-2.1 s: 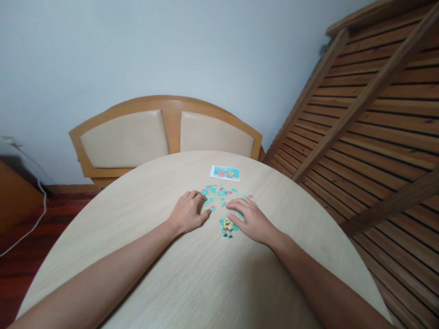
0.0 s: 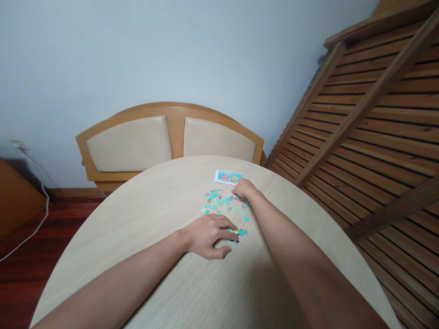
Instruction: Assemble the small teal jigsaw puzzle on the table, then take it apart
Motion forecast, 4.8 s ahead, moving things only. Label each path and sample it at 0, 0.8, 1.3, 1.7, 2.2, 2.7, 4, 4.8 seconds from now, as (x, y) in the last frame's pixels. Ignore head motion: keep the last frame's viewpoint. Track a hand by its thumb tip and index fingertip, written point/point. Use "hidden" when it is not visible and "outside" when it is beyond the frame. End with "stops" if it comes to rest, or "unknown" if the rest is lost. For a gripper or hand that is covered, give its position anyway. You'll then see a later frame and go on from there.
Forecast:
small yellow and teal puzzle piece: (234, 194) (239, 215) (236, 222) (236, 226) stops
left hand: (229, 252)/(241, 243) (228, 247)/(239, 242) (229, 247)/(239, 241) (228, 247)/(238, 241) (228, 247)/(239, 241) (229, 248)/(238, 241) (229, 245)/(239, 241) (218, 215)/(222, 214)
right hand: (233, 193)/(234, 189) (239, 213)/(238, 212) (238, 219)/(234, 219) (238, 222)/(235, 224) (238, 224)/(236, 226) (246, 215)/(243, 213) (257, 206)/(250, 200) (263, 202)/(259, 202)

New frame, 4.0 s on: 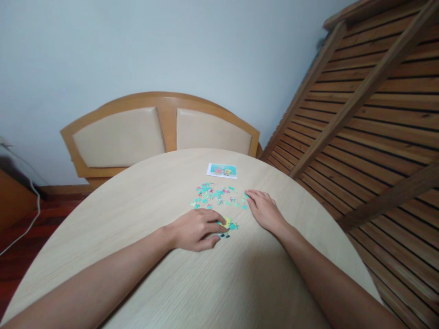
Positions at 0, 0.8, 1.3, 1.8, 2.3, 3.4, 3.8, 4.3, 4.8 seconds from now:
left hand: (218, 238)/(230, 234) (208, 208)/(213, 207) (201, 202)/(202, 198) (204, 204)/(206, 199) (204, 205)/(205, 199) (201, 202)/(200, 192) (188, 195)/(188, 186) (190, 199)/(195, 189) (198, 205)/(206, 196)
right hand: (250, 199)/(243, 193) (256, 195)/(252, 194) (243, 200)/(239, 199) (229, 207)/(226, 194) (231, 208)/(227, 201) stops

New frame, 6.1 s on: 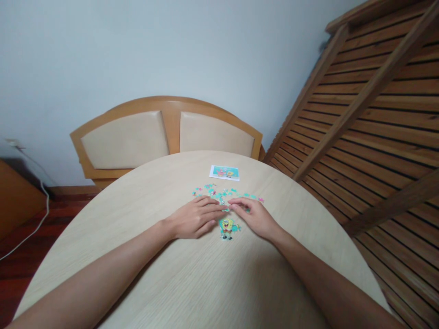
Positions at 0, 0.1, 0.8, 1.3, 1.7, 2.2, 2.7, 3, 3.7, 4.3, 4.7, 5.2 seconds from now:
small teal puzzle piece: (226, 209) (229, 213) (235, 215) (235, 221) stops
left hand: (215, 222)/(227, 214) (216, 227)/(230, 218) (219, 241)/(232, 234) (218, 244)/(232, 237) (217, 241)/(231, 237) (218, 241)/(231, 237) (218, 240)/(232, 236) (217, 239)/(231, 235) (217, 237)/(231, 235) (201, 205)/(206, 202) (196, 200)/(198, 197) (187, 194)/(189, 190)
right hand: (231, 206)/(226, 205) (228, 209)/(224, 208) (234, 213)/(233, 213) (236, 218)/(231, 216) (237, 218)/(231, 217) (235, 219)/(232, 221) (261, 199)/(255, 197) (261, 200)/(257, 199) (263, 200)/(260, 200) (256, 200)/(252, 198) stops

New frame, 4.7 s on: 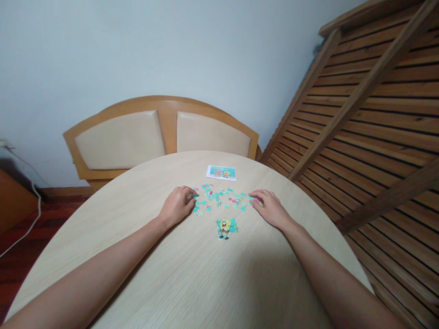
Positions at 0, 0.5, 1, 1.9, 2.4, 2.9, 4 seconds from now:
left hand: (193, 200)/(195, 197) (184, 194)/(186, 190) (189, 195)/(189, 191) (197, 213)/(199, 210) (197, 210)/(200, 202) (206, 210)/(209, 206) (209, 211)/(211, 201)
right hand: (251, 200)/(248, 196) (252, 200)/(248, 197) (243, 205)/(240, 200) (242, 206)/(239, 200) (241, 206)/(238, 201) (239, 209)/(236, 206) (236, 210)/(231, 203)

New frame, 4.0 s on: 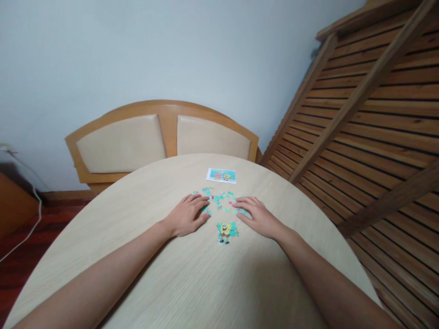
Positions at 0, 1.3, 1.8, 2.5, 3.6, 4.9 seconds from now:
left hand: (209, 215)/(211, 204) (201, 205)/(201, 206) (207, 213)/(214, 207) (213, 225)/(220, 219) (211, 227)/(220, 218) (211, 218)/(215, 212)
right hand: (237, 214)/(232, 206) (238, 213)/(233, 207) (237, 214)/(230, 208) (228, 221)/(221, 209) (238, 212)/(235, 201) (250, 202)/(247, 189)

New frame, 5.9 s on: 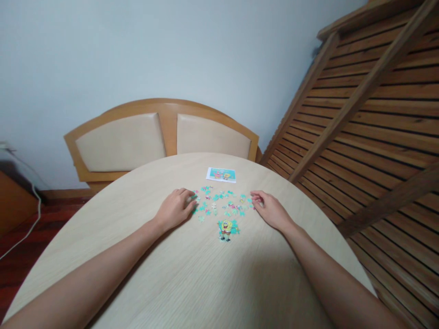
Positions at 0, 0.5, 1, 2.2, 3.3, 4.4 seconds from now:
partly assembled SpongeBob puzzle section: (226, 229) (226, 229) (226, 229) (229, 234) (226, 242) (228, 244)
small teal puzzle piece with dark marking: hidden hidden hidden (212, 218) (218, 227) (221, 231)
left hand: (195, 201)/(195, 198) (204, 208)/(207, 206) (209, 215)/(214, 210) (211, 212)/(213, 215) (218, 221)/(221, 224) (221, 229)/(223, 230)
right hand: (254, 201)/(250, 194) (251, 201)/(247, 195) (236, 210)/(231, 205) (230, 232)/(227, 226) (226, 239)/(222, 236) (227, 240)/(227, 241)

